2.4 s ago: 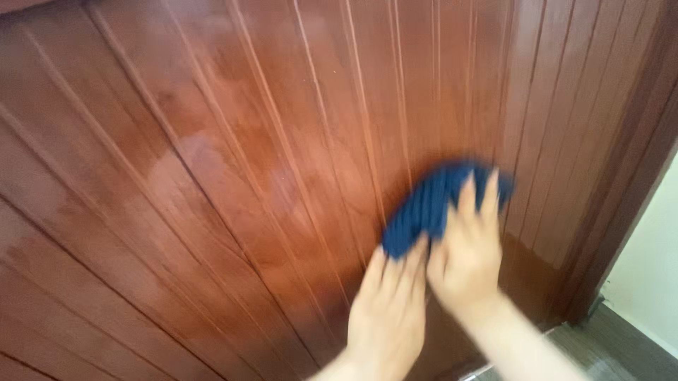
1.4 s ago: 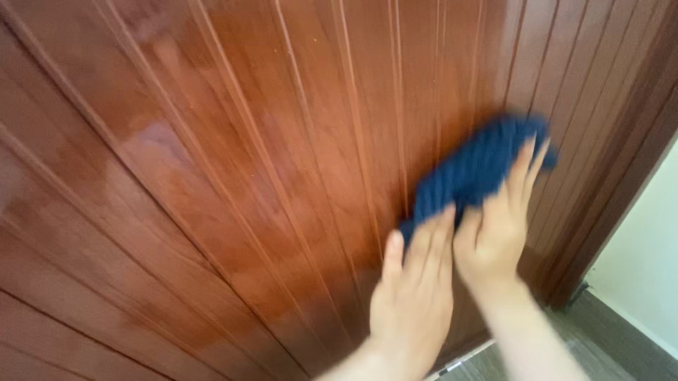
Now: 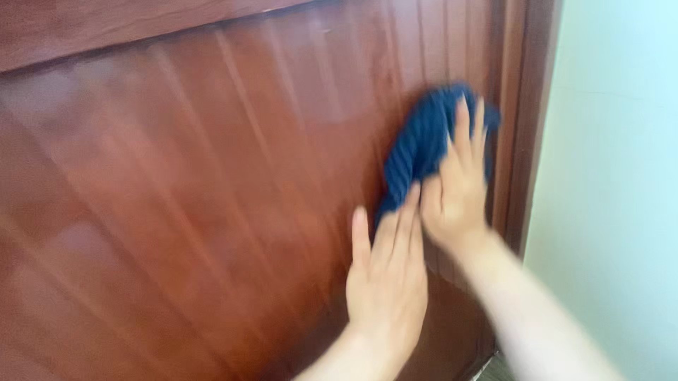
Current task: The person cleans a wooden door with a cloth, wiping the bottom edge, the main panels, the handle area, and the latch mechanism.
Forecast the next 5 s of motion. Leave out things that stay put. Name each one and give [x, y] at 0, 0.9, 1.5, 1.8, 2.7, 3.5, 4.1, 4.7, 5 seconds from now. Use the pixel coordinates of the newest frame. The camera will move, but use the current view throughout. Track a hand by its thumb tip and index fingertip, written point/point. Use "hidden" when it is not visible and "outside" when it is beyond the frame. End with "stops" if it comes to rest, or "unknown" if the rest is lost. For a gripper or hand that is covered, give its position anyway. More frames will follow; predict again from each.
dark blue cloth: [432, 138] [430, 247] outside outside outside outside outside outside outside
left hand: [410, 269]/[408, 217] [392, 331]/[399, 286] outside outside outside outside outside outside outside
right hand: [445, 176]/[442, 128] [422, 265]/[430, 252] outside outside outside outside outside outside outside

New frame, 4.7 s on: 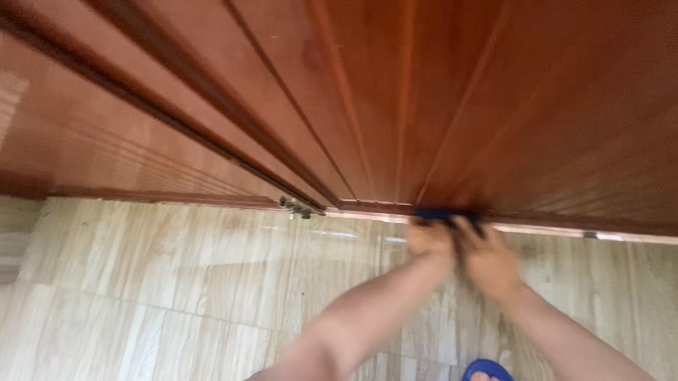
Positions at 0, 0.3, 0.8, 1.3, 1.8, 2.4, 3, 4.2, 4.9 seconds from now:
dark blue cloth: [447, 218] [433, 216] [372, 213] [366, 206] [452, 229] [524, 235] [590, 237] [630, 234] [473, 209]
left hand: [427, 218]/[418, 213] [407, 215]/[402, 212] [348, 210]/[349, 209] [347, 205]/[349, 206] [429, 224]/[432, 226] [489, 231]/[495, 230] [543, 231]/[547, 235] [597, 247]/[598, 236] [461, 235]/[461, 214]
right hand: [462, 250]/[451, 229] [440, 244]/[427, 221] [376, 239]/[361, 217] [377, 238]/[359, 212] [468, 265]/[454, 240] [526, 269]/[535, 245] [572, 244]/[588, 238] [631, 239]/[650, 235] [483, 217]/[493, 212]

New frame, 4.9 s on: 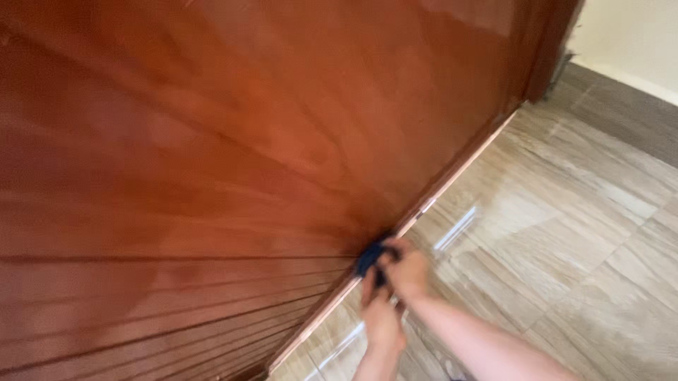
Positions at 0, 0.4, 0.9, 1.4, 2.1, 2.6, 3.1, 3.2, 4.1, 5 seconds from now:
dark blue cloth: [374, 257] [384, 247] [387, 240] [339, 288] [322, 305] [297, 317] [371, 247] [353, 266] [286, 340] outside
left hand: [385, 285]/[374, 267] [390, 275]/[380, 263] [390, 276]/[383, 259] [354, 325]/[339, 307] [320, 329]/[316, 319] [298, 338]/[310, 321] [370, 263]/[371, 258] [355, 282]/[355, 278] [276, 341]/[272, 341] outside
right hand: [385, 255]/[388, 244] [385, 254]/[388, 244] [389, 250]/[390, 235] [339, 303]/[335, 291] [318, 314]/[319, 312] [298, 326]/[296, 321] [377, 257]/[376, 242] [362, 278]/[357, 263] [310, 343]/[269, 333] outside

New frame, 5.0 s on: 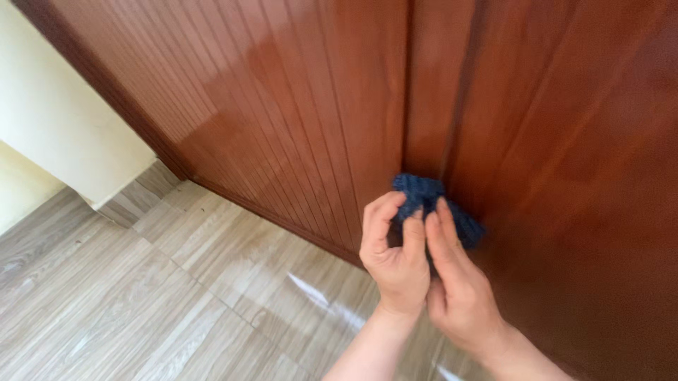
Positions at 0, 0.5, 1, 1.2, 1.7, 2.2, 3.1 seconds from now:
dark blue cloth: [432, 207] [421, 178] [410, 238] [433, 166] [424, 211] [446, 184] [498, 243]
left hand: [411, 219]/[405, 207] [367, 193]/[350, 177] [364, 234]/[359, 225] [368, 193]/[365, 177] [384, 226]/[372, 205] [409, 209]/[399, 184] [476, 271]/[466, 243]
right hand: [434, 270]/[432, 223] [408, 221]/[383, 185] [397, 250]/[372, 229] [392, 196]/[376, 169] [399, 230]/[383, 204] [421, 214]/[427, 177] [486, 260]/[474, 230]

